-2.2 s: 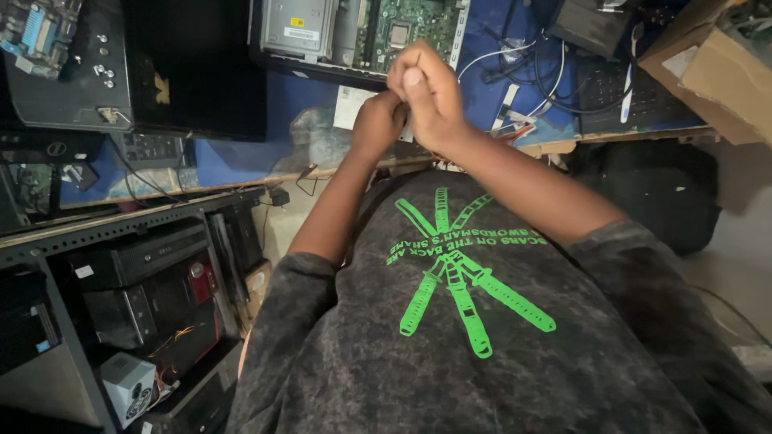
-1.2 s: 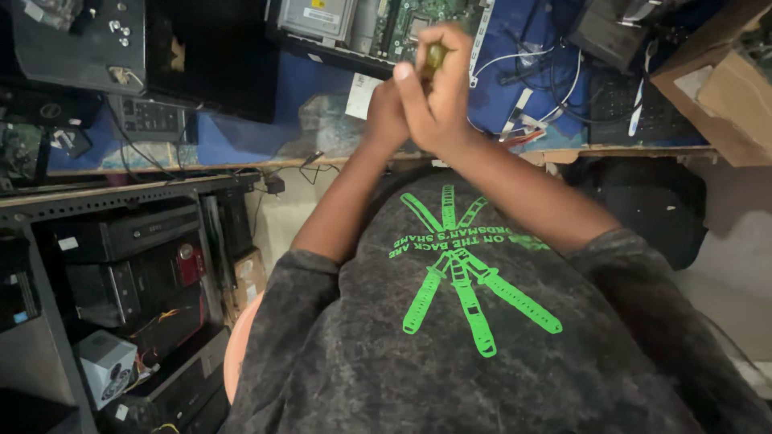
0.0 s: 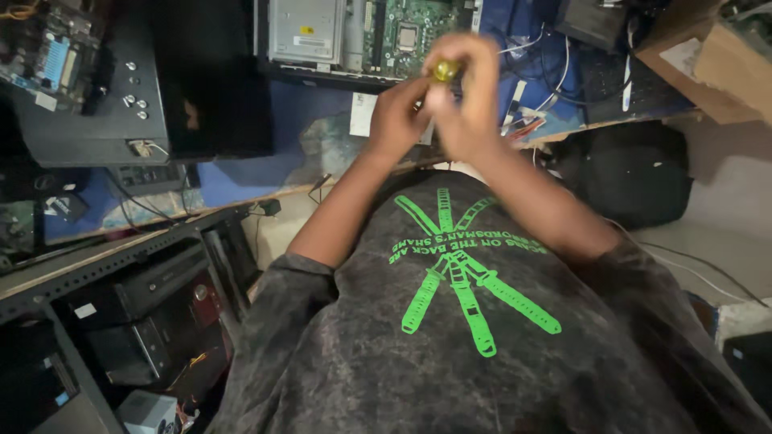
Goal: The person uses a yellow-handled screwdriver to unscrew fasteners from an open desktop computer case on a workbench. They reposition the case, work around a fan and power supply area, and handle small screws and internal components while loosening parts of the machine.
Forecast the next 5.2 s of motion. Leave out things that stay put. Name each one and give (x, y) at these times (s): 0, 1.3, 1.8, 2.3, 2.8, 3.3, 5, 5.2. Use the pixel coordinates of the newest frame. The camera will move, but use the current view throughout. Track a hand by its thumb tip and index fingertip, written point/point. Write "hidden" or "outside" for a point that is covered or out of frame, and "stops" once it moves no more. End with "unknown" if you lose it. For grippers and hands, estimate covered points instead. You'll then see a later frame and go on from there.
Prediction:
yellow-handled screwdriver: (442, 75) (457, 80) (474, 79) (493, 86) (545, 89) (579, 154) (583, 126) (570, 122)
silver power supply with wires: (380, 118) (384, 117) (395, 120) (401, 121) (402, 124) (395, 113) stops
left hand: (433, 100)/(438, 80) (444, 107)/(446, 83) (444, 109)/(446, 83) (434, 120)/(440, 99) (418, 118)/(422, 110) (436, 125)/(427, 115) (57, 96)/(57, 125) (73, 83)/(44, 99)
right hand: (434, 89)/(450, 61) (431, 78)/(446, 65) (457, 72)/(467, 66) (502, 71)/(502, 71) (583, 74)/(575, 76) (631, 142)/(621, 140) (577, 115)/(581, 120) (563, 113)/(566, 118)

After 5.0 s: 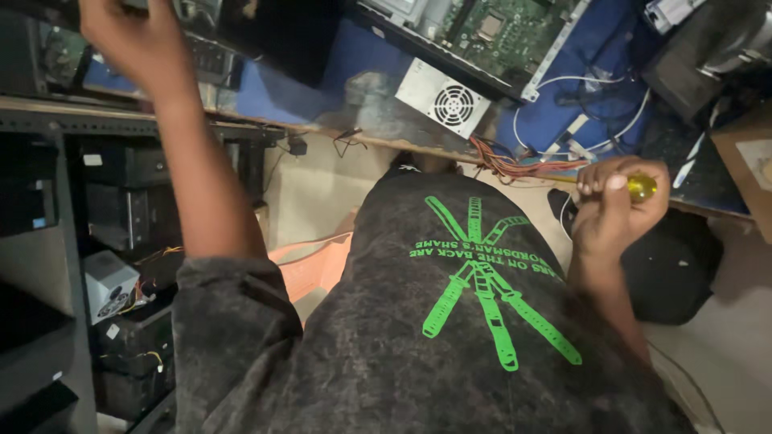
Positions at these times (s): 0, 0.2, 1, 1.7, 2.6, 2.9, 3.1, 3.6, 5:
yellow-handled screwdriver: (621, 186) (610, 176) (563, 166) (511, 72) (492, 62) (472, 63) (484, 64) (482, 74) (485, 59)
left hand: outside outside (469, 159)/(486, 141) (481, 91)/(494, 85) (472, 92)/(483, 87) (470, 91)/(477, 86) (472, 94)/(475, 90) (475, 98)/(490, 83) (490, 85)/(502, 68)
right hand: (619, 172)/(621, 180) (605, 164)/(607, 172) (639, 184)/(614, 188) (522, 49)/(523, 78) (482, 60)/(493, 90) (489, 35)/(480, 66) (507, 51)/(517, 50) (491, 58)/(491, 76) (523, 14)/(509, 62)

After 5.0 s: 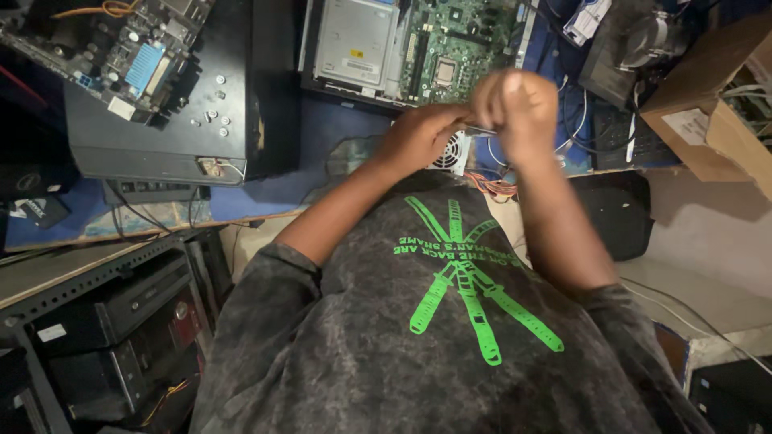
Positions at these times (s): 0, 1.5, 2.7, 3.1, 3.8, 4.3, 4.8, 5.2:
yellow-handled screwdriver: (482, 117) (495, 102) (501, 137) (541, 164) (551, 179) (565, 188) (575, 218) (548, 227)
left hand: (464, 126)/(470, 108) (453, 125)/(461, 108) (432, 126)/(429, 124) (425, 123)/(421, 117) (168, 123)/(165, 122) (235, 166)/(237, 173) (423, 180)/(442, 156) (426, 173)/(433, 165)
right hand: (513, 76)/(502, 113) (539, 105)/(525, 84) (515, 127)/(511, 132) (582, 167)/(574, 169) (601, 174)/(580, 179) (626, 179)/(606, 189) (578, 205)/(579, 214) (545, 210)/(546, 223)

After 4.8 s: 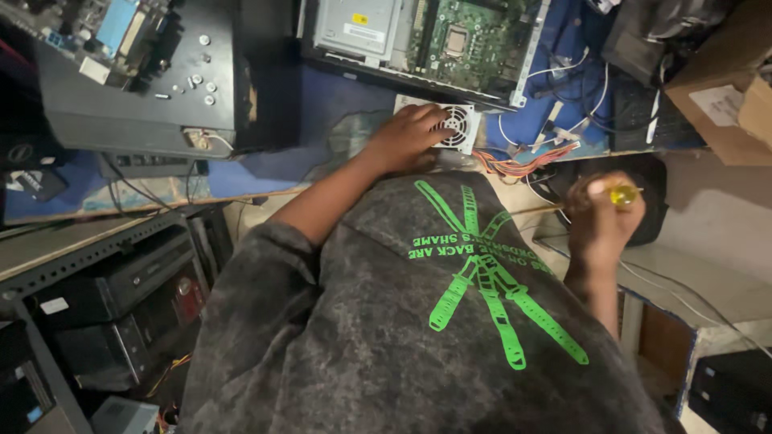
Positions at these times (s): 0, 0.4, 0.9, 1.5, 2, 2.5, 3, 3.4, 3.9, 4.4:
yellow-handled screwdriver: (594, 200) (562, 209) (565, 205) (587, 212) (552, 199) (443, 139) (423, 127) (399, 120) (390, 123) (389, 114)
silver power supply with wires: (437, 125) (437, 125) (437, 125) (432, 126) (419, 132) (403, 138) (398, 138) (391, 144) (377, 140) (381, 136)
round wire fan grille: (451, 125) (449, 130) outside (343, 10) hidden hidden hidden hidden hidden hidden
left hand: (431, 158)/(452, 132) (435, 151)/(442, 142) (342, 25)/(350, 3) (403, 150)/(414, 129) (390, 153)/(386, 110) (387, 137)/(397, 118) (368, 125)/(387, 110) (385, 129)/(387, 124) (382, 124)/(385, 112) (389, 137)/(388, 121)
right hand: (597, 186)/(597, 195) (560, 190)/(560, 204) (568, 187)/(568, 201) (649, 227)/(622, 232) (615, 220)/(583, 227) (453, 144)/(456, 158) (416, 127)/(429, 142) (382, 144)/(414, 128) (368, 120)/(386, 116) (369, 111)/(417, 130)

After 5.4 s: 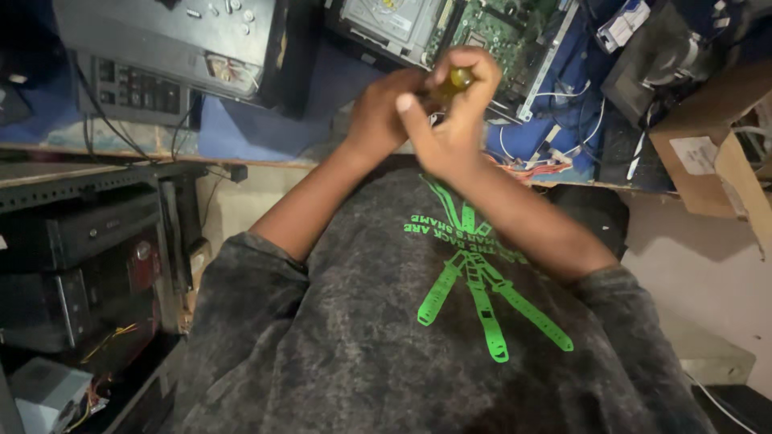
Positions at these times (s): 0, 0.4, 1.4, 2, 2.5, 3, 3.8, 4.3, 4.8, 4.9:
yellow-handled screwdriver: (454, 82) (441, 98) hidden hidden (457, 105) (467, 113) (472, 132) (541, 168) (532, 183) (528, 186)
silver power supply with wires: (434, 123) (437, 142) (438, 150) (434, 150) (427, 148) (425, 144) (430, 141) (417, 156) stops
left hand: (434, 108)/(425, 91) (433, 108)/(437, 92) (431, 112)/(438, 91) (427, 127)/(430, 109) (427, 120)/(430, 104) (411, 122)/(419, 104) (406, 107)/(404, 104) (374, 115)/(368, 107) (177, 36)/(172, 30) (179, 28)/(172, 34)
right hand: (414, 97)/(450, 77) (467, 57)/(463, 96) (485, 59)/(462, 94) (446, 105)/(439, 123) (425, 103)/(441, 103) (443, 98)/(454, 116) (480, 129)/(477, 144) (585, 162)/(558, 183) (566, 174)/(548, 192) (557, 175)/(541, 194)

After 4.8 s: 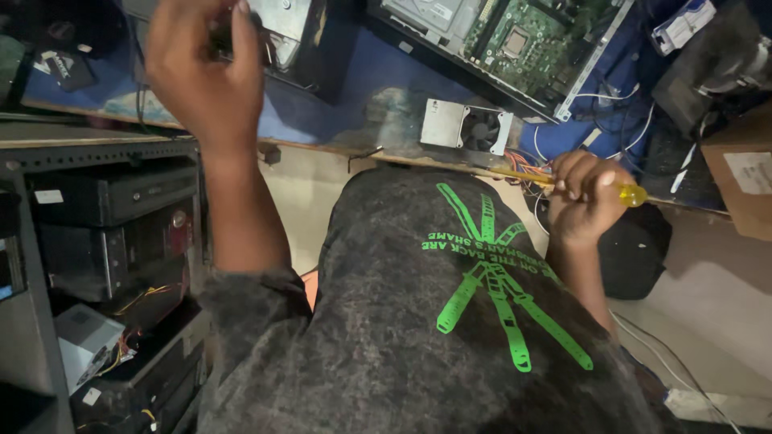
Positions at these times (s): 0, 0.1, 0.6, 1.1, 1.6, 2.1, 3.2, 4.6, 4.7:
yellow-handled screwdriver: (573, 184) (569, 187) (552, 198) (586, 217) (594, 236) (592, 236) (613, 233) (565, 177) (560, 178)
silver power supply with wires: (466, 129) (466, 129) (466, 129) (447, 142) (454, 147) (458, 149) (478, 152) stops
left hand: (234, 8)/(230, 1) outside/(228, 5) (180, 35)/(177, 27) (406, 147)/(399, 108) (408, 153)/(412, 112) (401, 164)/(407, 114) (433, 151)/(439, 112) (434, 158)/(448, 112) (435, 156)/(449, 112)
right hand: (612, 176)/(590, 196) (603, 177)/(581, 197) (587, 188)/(571, 207) (631, 216)/(607, 233) (630, 233)/(606, 247) (616, 229)/(597, 246) (618, 217)/(599, 238) (569, 164)/(563, 188) (558, 169)/(561, 191)

